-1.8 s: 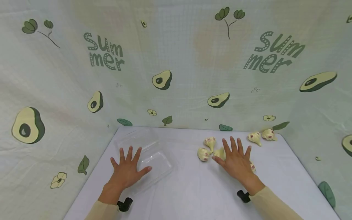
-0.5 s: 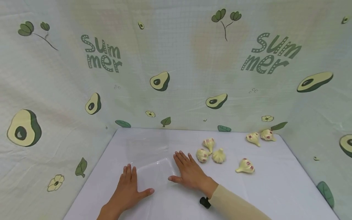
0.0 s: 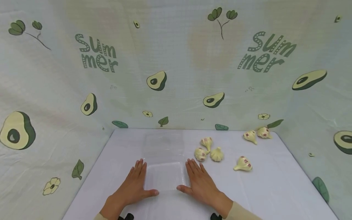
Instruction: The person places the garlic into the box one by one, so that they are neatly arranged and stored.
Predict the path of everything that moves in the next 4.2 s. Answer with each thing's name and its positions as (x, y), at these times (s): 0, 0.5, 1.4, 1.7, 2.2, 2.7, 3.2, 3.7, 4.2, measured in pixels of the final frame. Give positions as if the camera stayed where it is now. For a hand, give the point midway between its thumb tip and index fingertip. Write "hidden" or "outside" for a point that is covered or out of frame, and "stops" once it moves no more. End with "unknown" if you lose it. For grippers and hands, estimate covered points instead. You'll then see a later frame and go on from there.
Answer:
clear plastic clamshell box: (164, 160) (171, 160) stops
right hand: (183, 177) (189, 179) stops

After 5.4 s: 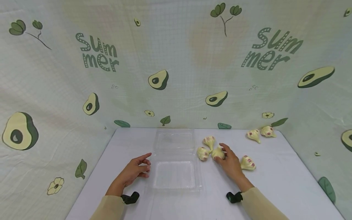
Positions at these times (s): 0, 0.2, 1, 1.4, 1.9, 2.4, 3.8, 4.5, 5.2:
garlic bulb: (218, 153) (219, 153) (219, 153) (214, 155) (208, 155) (199, 154) (162, 164) stops
right hand: (220, 152) (220, 153) (221, 153) (216, 156) (212, 154) (201, 153) (162, 164) (162, 166) (161, 167)

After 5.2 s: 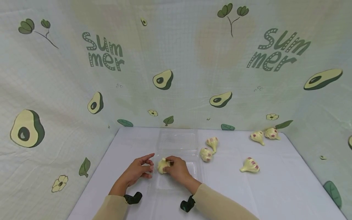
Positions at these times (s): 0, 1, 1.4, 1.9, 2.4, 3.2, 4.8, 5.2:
garlic bulb: (206, 155) (206, 155) (206, 155) (206, 155) (206, 155) (206, 155) (213, 149) (217, 147)
right hand: (164, 168) (167, 162) (170, 159) (193, 148) (211, 152) (208, 156) (215, 151) (217, 148)

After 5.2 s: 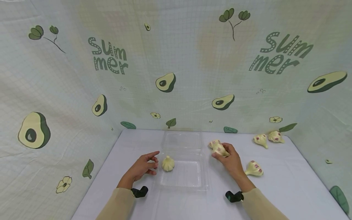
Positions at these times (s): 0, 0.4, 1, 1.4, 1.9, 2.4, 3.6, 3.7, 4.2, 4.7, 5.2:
garlic bulb: (219, 150) (221, 150) (220, 150) (221, 151) (221, 152) (218, 153) (202, 152) (199, 152) (189, 158) (185, 160) (182, 164)
right hand: (220, 151) (221, 150) (220, 150) (222, 151) (221, 152) (221, 152) (204, 151) (201, 152) (189, 157) (184, 160) (181, 163)

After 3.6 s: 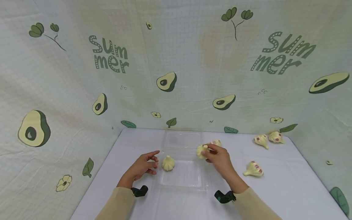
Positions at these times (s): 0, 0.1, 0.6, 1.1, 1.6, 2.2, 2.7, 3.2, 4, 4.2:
garlic bulb: (202, 152) (200, 152) (189, 158) (185, 160) (182, 163) stops
right hand: (204, 151) (201, 152) (190, 157) (184, 160) (181, 162) (181, 164) (181, 163) (182, 162) (191, 153) (201, 151)

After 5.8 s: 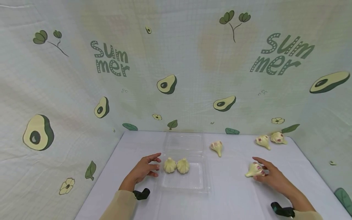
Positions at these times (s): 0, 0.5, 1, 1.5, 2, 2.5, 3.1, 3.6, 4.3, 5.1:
garlic bulb: (255, 170) (252, 168) (250, 164) (249, 163) (243, 159) (235, 158) (223, 156) (204, 157) (196, 166) (196, 167)
right hand: (257, 169) (254, 168) (251, 164) (249, 162) (245, 158) (239, 156) (226, 154) (207, 156) (198, 164) (197, 167)

